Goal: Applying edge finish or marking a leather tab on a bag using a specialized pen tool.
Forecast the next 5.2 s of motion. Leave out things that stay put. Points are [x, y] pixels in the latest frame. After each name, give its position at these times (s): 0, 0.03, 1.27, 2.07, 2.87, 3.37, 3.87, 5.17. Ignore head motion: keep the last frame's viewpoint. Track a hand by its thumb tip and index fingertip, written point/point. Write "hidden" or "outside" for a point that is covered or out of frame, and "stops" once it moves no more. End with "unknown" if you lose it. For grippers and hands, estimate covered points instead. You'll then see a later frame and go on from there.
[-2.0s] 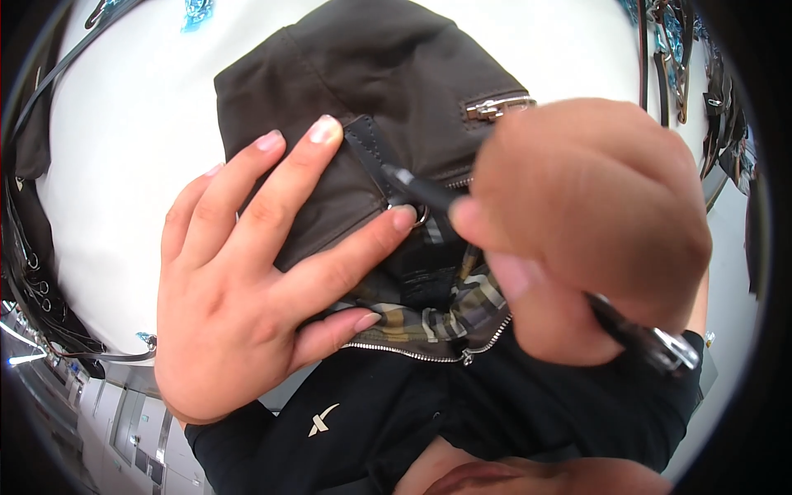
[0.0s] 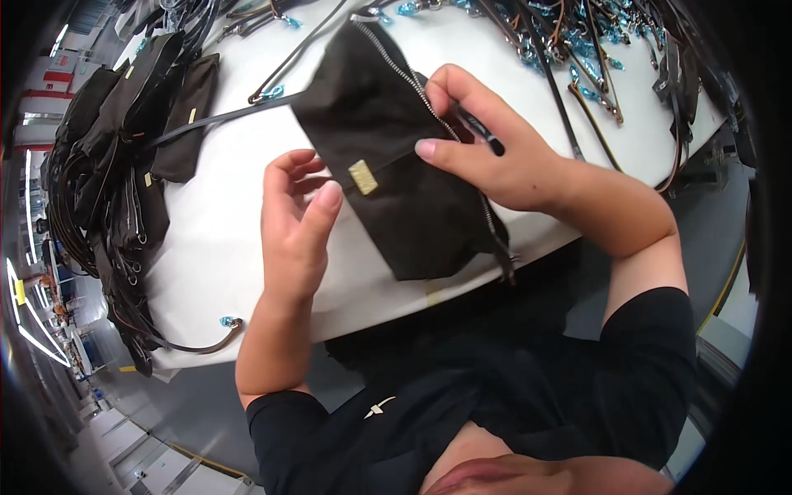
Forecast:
black and clear pen: [478, 127] [483, 127] hidden [434, 85] [417, 124] [409, 133] [406, 136] [349, 146]
dark brown zippered bag: [189, 118] [189, 118] [189, 118] [189, 118] [189, 360] [158, 453] outside [341, 265]
left hand: [345, 199]/[333, 156] [341, 197]/[336, 152] [282, 136]/[312, 134] [250, 131]/[234, 123] [119, 411]/[108, 378] unknown

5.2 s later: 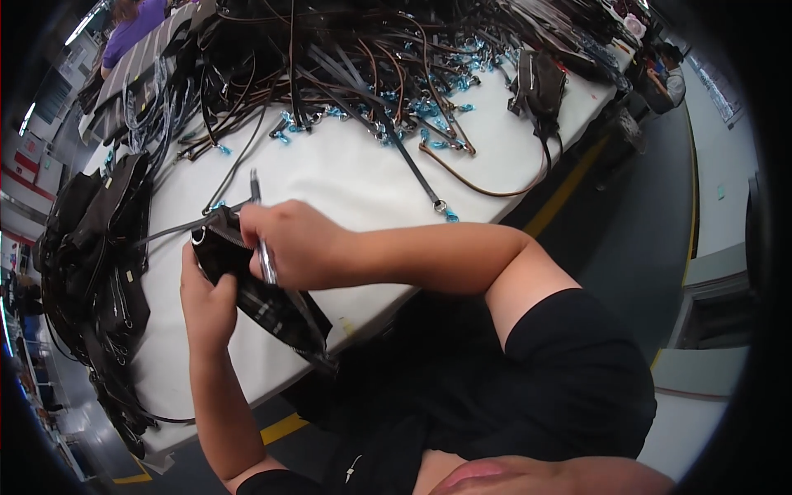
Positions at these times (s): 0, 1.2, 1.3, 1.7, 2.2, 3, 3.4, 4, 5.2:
black and clear pen: [262, 229] [315, 300] [321, 290] [313, 235] [317, 232] [318, 210] [298, 187] [295, 245] [325, 276]
dark brown zippered bag: [262, 291] [284, 302] [280, 302] [282, 295] [285, 305] [307, 265] [300, 269] [289, 276] [290, 271]
left hand: [225, 270]/[210, 235] [268, 263]/[278, 269] [268, 272]/[278, 279] [251, 275]/[257, 273] [246, 251]/[255, 271] [283, 306]/[286, 293] [302, 329]/[271, 305] [258, 299]/[267, 273] [313, 337]/[303, 299]
right hand: [255, 258]/[255, 239] [327, 290]/[329, 287] [329, 287]/[327, 286] [295, 279]/[288, 246] [327, 266]/[307, 261] [317, 200]/[311, 189] [329, 214]/[300, 204] [313, 267]/[297, 262] [330, 283]/[319, 272]

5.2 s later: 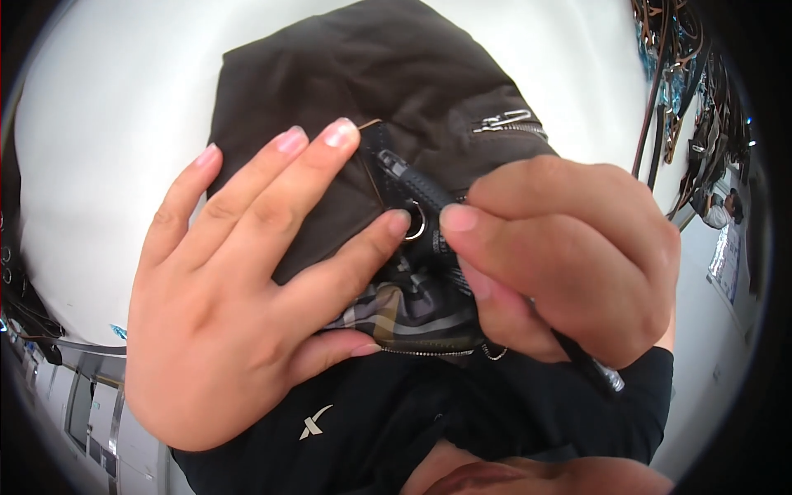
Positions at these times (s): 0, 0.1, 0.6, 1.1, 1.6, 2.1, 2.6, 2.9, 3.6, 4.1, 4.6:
black and clear pen: [495, 266] [489, 280] [494, 271] [506, 268] [497, 274] [495, 270] [468, 256] [457, 231] [475, 264] [476, 253] [474, 289]
left hand: [374, 346]/[358, 225] [364, 339]/[346, 226] [371, 342]/[339, 230] [371, 332]/[336, 230] [365, 342]/[329, 243] [362, 345]/[349, 230] [353, 352]/[345, 245] [351, 353]/[336, 256] [351, 341]/[331, 258] [333, 343]/[344, 245] [349, 343]/[344, 242]
right hand: [493, 286]/[492, 256] [483, 285]/[479, 265] [460, 262]/[468, 250] [486, 260]/[500, 240] [486, 264]/[466, 260] [487, 272]/[475, 258] [459, 302]/[455, 248] [458, 287]/[453, 229] [462, 305]/[456, 254] [461, 286]/[475, 228] [455, 276]/[475, 267]

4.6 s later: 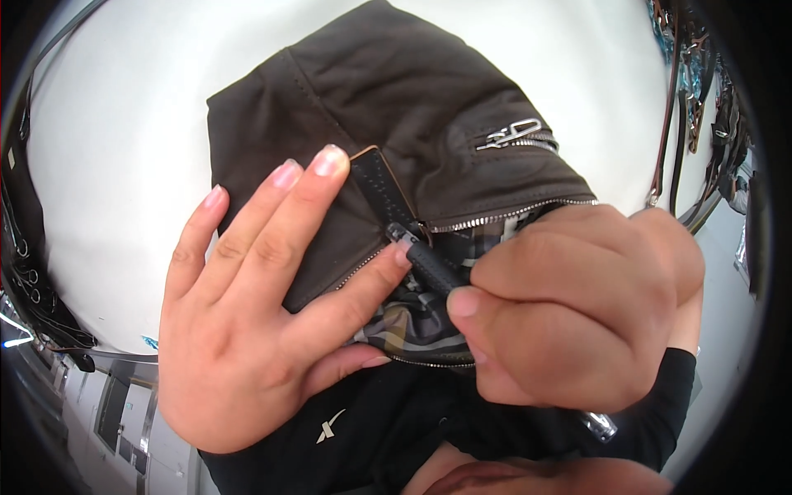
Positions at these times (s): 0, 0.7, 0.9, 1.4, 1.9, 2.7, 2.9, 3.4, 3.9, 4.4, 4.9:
black and clear pen: [483, 316] [481, 311] [481, 307] [487, 284] [484, 289] [501, 315] [498, 312] [507, 280] [502, 148] [726, 240] [686, 222]
dark brown zippered bag: [386, 183] [384, 186] [381, 184] [386, 180] [380, 182] [386, 181] [382, 181] [385, 176] [397, 236] [462, 400] [461, 381]
left hand: [367, 356]/[359, 259] [351, 343]/[358, 266] [355, 344]/[352, 266] [359, 347]/[346, 269] [360, 342]/[346, 268] [361, 343]/[344, 271] [370, 349]/[346, 271] [368, 346]/[352, 262] [313, 285]/[333, 203] [275, 354]/[357, 269] [231, 387]/[334, 262]
right hand: [466, 300]/[483, 296] [468, 262]/[492, 288] [477, 262]/[504, 285] [456, 254]/[464, 260] [463, 261]/[463, 260] [477, 277]/[481, 285] [490, 267]/[499, 278] [482, 281]/[496, 287] [480, 223]/[522, 174] [583, 304]/[651, 194] [476, 249]/[556, 192]

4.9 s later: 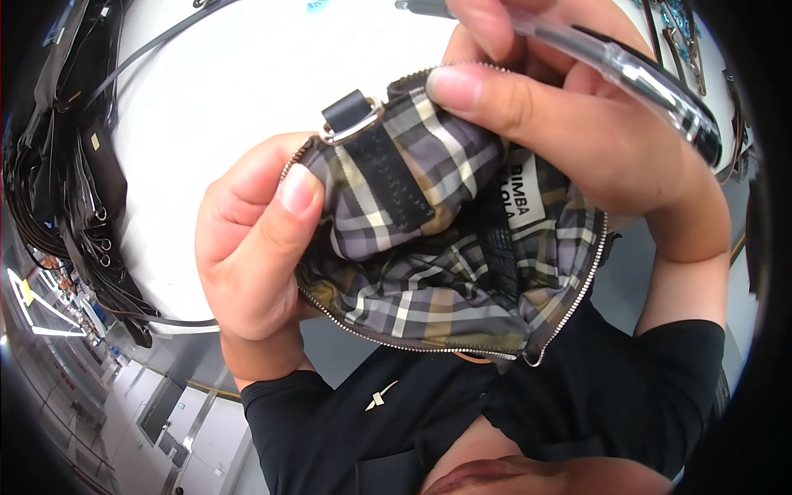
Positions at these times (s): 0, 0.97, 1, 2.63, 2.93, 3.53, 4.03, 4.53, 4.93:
black and clear pen: [575, 47] [576, 58] [576, 57] [626, 103] [594, 61] [539, 53] [522, 76] [599, 42] [672, 90]
dark brown zippered bag: [445, 220] [449, 218] [449, 217] [429, 132] [441, 91] [366, 75] [308, 55] [301, 85] [404, 234]
left hand: [276, 183]/[353, 135] [279, 177]/[344, 127] [281, 177]/[346, 127] [293, 170]/[235, 130] [248, 290]/[318, 84] [324, 133]/[322, 67] [277, 123]/[246, 56] [307, 209]/[298, 101] [365, 229]/[356, 158]
right hand: [416, 97]/[455, 60] [449, 94]/[481, 58] [447, 95]/[479, 58] outside [496, 140]/[523, 27] [476, 149]/[496, 24] [465, 198]/[500, 67] [502, 164]/[567, 10] [528, 287]/[663, 66]

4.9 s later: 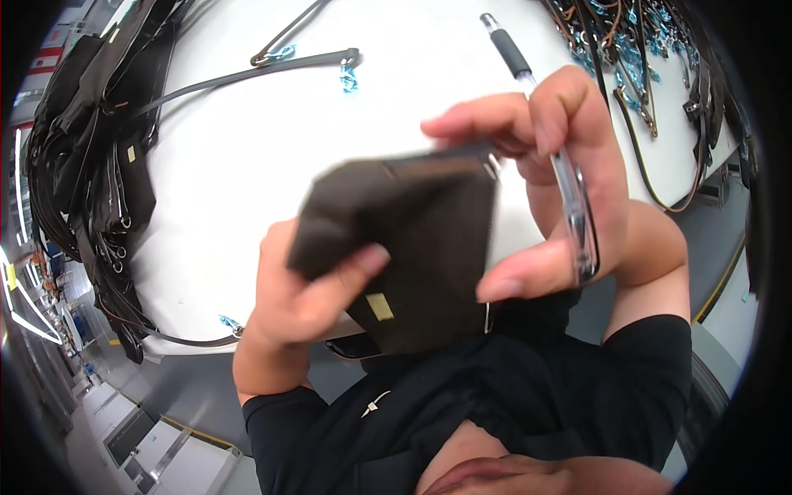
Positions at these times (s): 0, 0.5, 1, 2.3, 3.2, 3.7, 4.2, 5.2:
black and clear pen: [554, 148] [528, 191] [522, 190] outside hidden hidden hidden [448, 171]
dark brown zippered bag: [402, 247] [423, 309] [419, 305] outside hidden hidden hidden hidden
dark brown zippered bag: hidden hidden hidden [91, 77] [91, 77] [91, 77] [91, 77] [455, 282]
left hand: [375, 252]/[372, 205] [386, 324]/[407, 293] [381, 323]/[399, 296] [235, 139]/[283, 116] [311, 139]/[349, 144] [378, 182]/[363, 165] [118, 109]/[103, 112] [450, 279]/[437, 245]
right hand: [480, 280]/[540, 138] [498, 311]/[543, 282] [491, 308]/[522, 264] outside unknown

